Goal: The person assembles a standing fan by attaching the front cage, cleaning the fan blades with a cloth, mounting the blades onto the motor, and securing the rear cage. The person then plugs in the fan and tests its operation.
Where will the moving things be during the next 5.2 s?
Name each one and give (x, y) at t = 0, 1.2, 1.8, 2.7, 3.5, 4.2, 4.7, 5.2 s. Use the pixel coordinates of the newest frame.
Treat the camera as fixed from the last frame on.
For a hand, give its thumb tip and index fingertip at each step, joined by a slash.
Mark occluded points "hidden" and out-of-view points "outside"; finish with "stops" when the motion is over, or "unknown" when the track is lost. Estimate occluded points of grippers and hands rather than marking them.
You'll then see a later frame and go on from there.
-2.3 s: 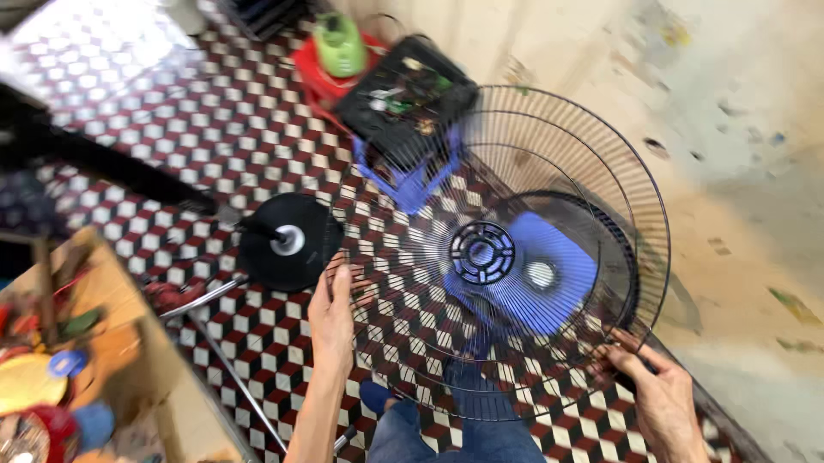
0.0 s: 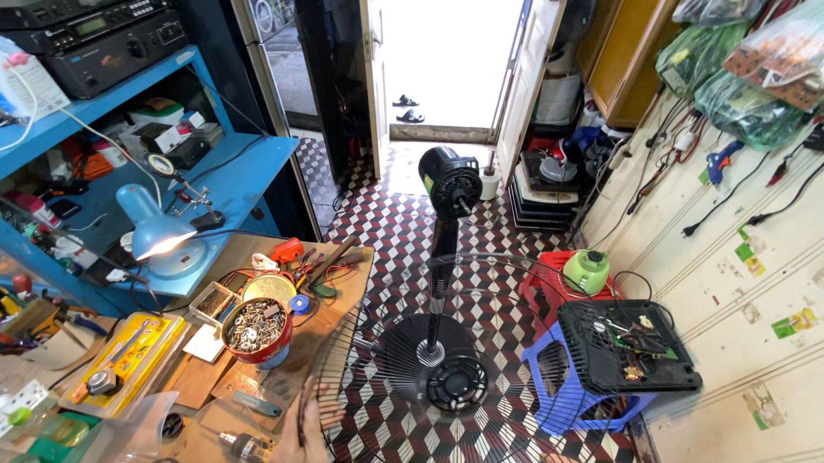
black wire fan cage: (461, 373) (466, 210) (470, 201) (469, 203) (468, 207) (475, 207) (478, 203) (470, 189)
black plastic lock nut: hidden (568, 298) (578, 281) (578, 280) (578, 283) (567, 283) (558, 280) (553, 262)
left hand: (308, 395)/(306, 373) (362, 204)/(362, 210) (370, 206)/(369, 208) (372, 213)/(370, 214) (373, 217)/(368, 219) (382, 221)/(379, 222) (376, 220)/(374, 221) (376, 217)/(377, 213)

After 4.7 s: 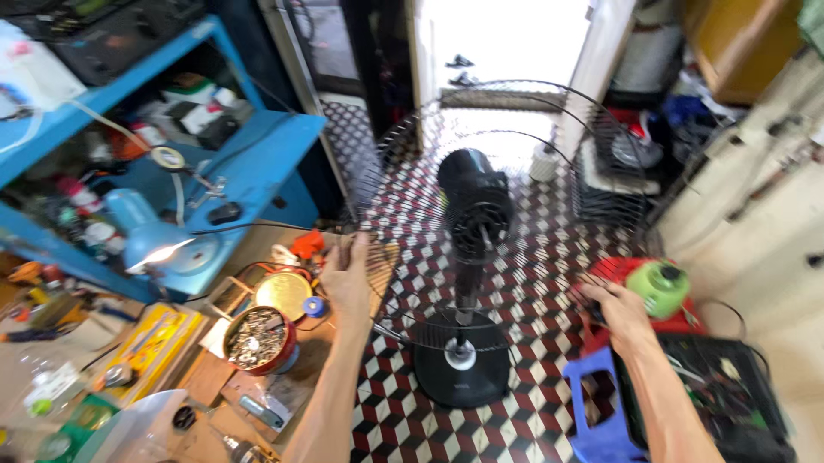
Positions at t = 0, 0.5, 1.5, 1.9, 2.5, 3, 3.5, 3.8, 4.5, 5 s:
black wire fan cage: (496, 212) (487, 194) (476, 203) (479, 200) (483, 201) (481, 198) (479, 196) (478, 195) (493, 190) (492, 184)
black plastic lock nut: (595, 310) (591, 287) (579, 283) (578, 293) (578, 294) (579, 287) (582, 279) stops
left hand: (357, 238)/(359, 235) (359, 232)/(364, 225) (365, 233)/(362, 231) (368, 232)/(363, 230) (370, 232)/(365, 227) (369, 229)/(366, 225) (371, 227)/(361, 226) (370, 228)/(362, 225) (374, 222)/(364, 214) (370, 217)/(367, 217)
right hand: (586, 288)/(580, 285) (584, 267)/(579, 258) (576, 263)/(570, 253) (577, 270)/(571, 261) (578, 270)/(574, 264) (577, 264)/(570, 261) (577, 257)/(568, 256) stops

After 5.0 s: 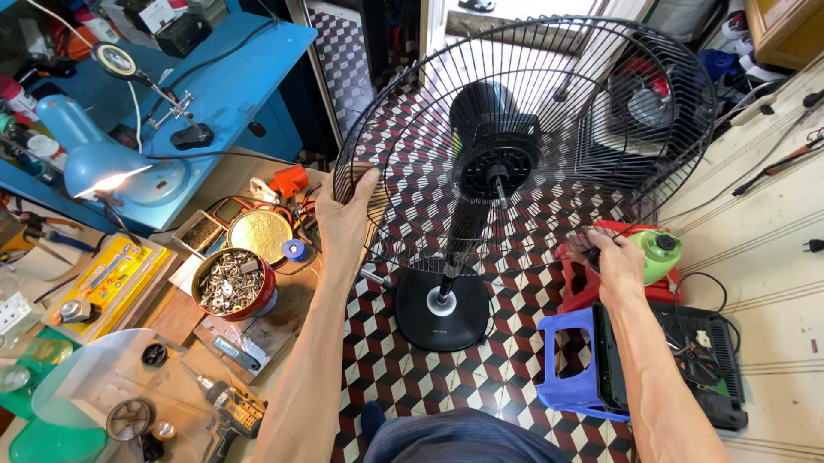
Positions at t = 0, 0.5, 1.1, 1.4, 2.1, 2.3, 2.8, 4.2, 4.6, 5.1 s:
black wire fan cage: (515, 148) (506, 155) (505, 156) (500, 162) (496, 152) (491, 156) (494, 155) (489, 154) (483, 156) (492, 158)
black plastic lock nut: (592, 256) (593, 268) (535, 336) (525, 322) (490, 190) (483, 194) (486, 177) stops
right hand: (593, 233)/(586, 232) (597, 244)/(589, 246) (552, 322)/(540, 331) (552, 299)/(523, 305) (489, 190)/(506, 180) (460, 189)/(501, 181) (459, 170)/(502, 165) (499, 176)/(517, 165) (503, 186)/(517, 172) (465, 184)/(500, 173)

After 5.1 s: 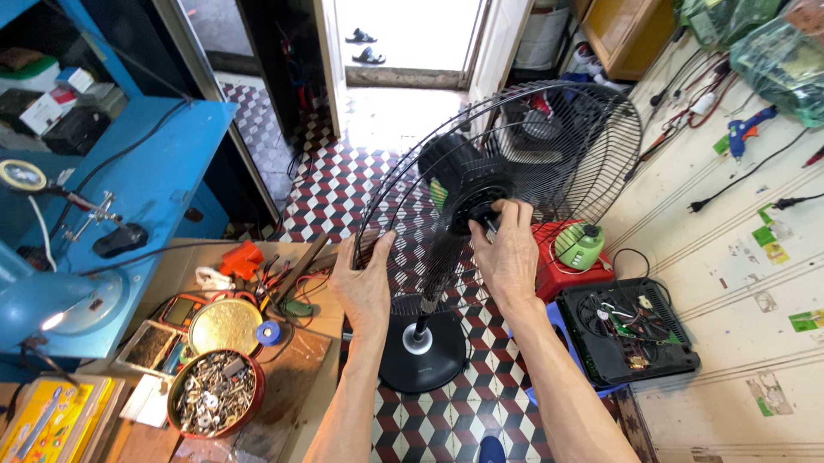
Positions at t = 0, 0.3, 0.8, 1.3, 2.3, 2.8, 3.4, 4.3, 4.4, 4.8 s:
black wire fan cage: (496, 195) (494, 195) (486, 198) (482, 202) (490, 197) (492, 197) (495, 196) (489, 192) (488, 189) (471, 180)
right hand: (474, 223)/(499, 206) (508, 204)/(501, 215) (484, 200)/(500, 208) (476, 205)/(505, 200) (465, 221)/(500, 206) (475, 214)/(495, 213) (481, 206)/(497, 216) (459, 225)/(496, 205) (468, 219)/(496, 210) (459, 222)/(494, 207)

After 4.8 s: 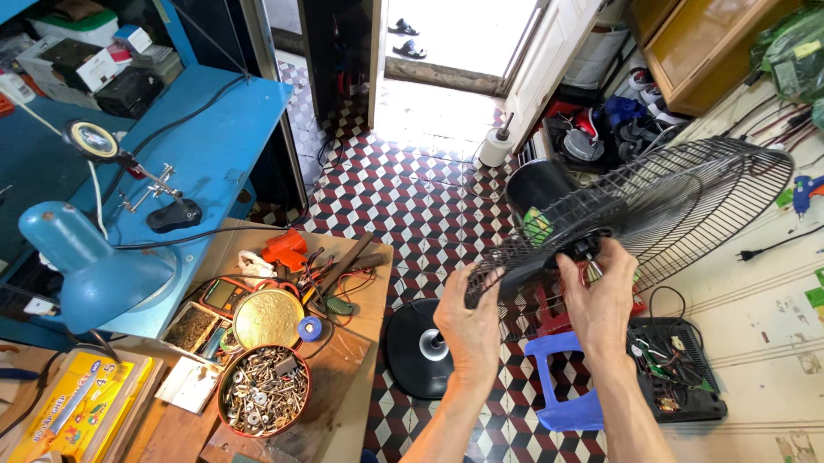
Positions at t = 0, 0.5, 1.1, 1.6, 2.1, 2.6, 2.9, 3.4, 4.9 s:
black wire fan cage: (615, 221) (623, 231) (642, 234) (637, 230) (618, 238) (611, 242) (606, 240) (608, 245) (619, 245)
black plastic lock nut: (582, 248) (585, 250) (595, 250) (592, 250) (587, 248) (591, 249) (598, 249) (600, 251) (593, 257)
left hand: (496, 277)/(484, 269) (494, 275)/(483, 266) (502, 274)/(484, 260) (494, 280)/(486, 275) (560, 351)/(535, 317) (564, 262)/(580, 268) (565, 264)/(582, 266) (568, 267)/(588, 265) (575, 268)/(585, 271)
right hand: (570, 257)/(610, 247) (608, 246)/(602, 254) (605, 258)/(626, 250) (584, 250)/(606, 255) (612, 242)/(597, 257) (602, 248)/(624, 239) (579, 256)/(610, 241) (584, 257)/(611, 241) (609, 246)/(606, 257)

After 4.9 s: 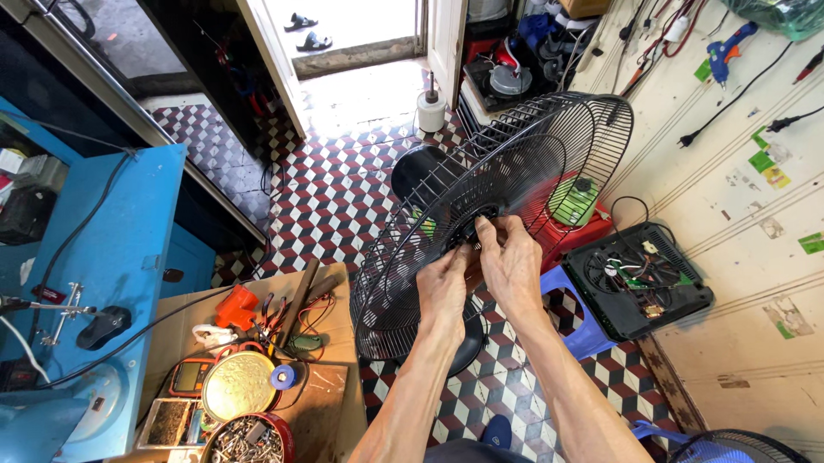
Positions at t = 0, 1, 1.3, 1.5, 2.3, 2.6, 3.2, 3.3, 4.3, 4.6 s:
black wire fan cage: (487, 216) (491, 216) (486, 216) (482, 217) (492, 213) (489, 215) (496, 202) stops
left hand: (465, 247)/(479, 244) (463, 249)/(488, 248) (459, 249)/(489, 238) (457, 250)/(488, 233) (463, 246)/(485, 237) (461, 249)/(484, 242) (461, 285)/(460, 283) (457, 270)/(459, 267) (292, 152)/(297, 143) (416, 141)/(404, 127)
right hand: (482, 219)/(490, 225) (509, 219)/(506, 220) (488, 234)/(497, 215) (485, 223)/(490, 217) (487, 215)/(483, 229) (488, 222)/(486, 232) (476, 248)/(490, 209) (476, 245)/(480, 216) (466, 236)/(486, 210) (459, 235)/(484, 207)

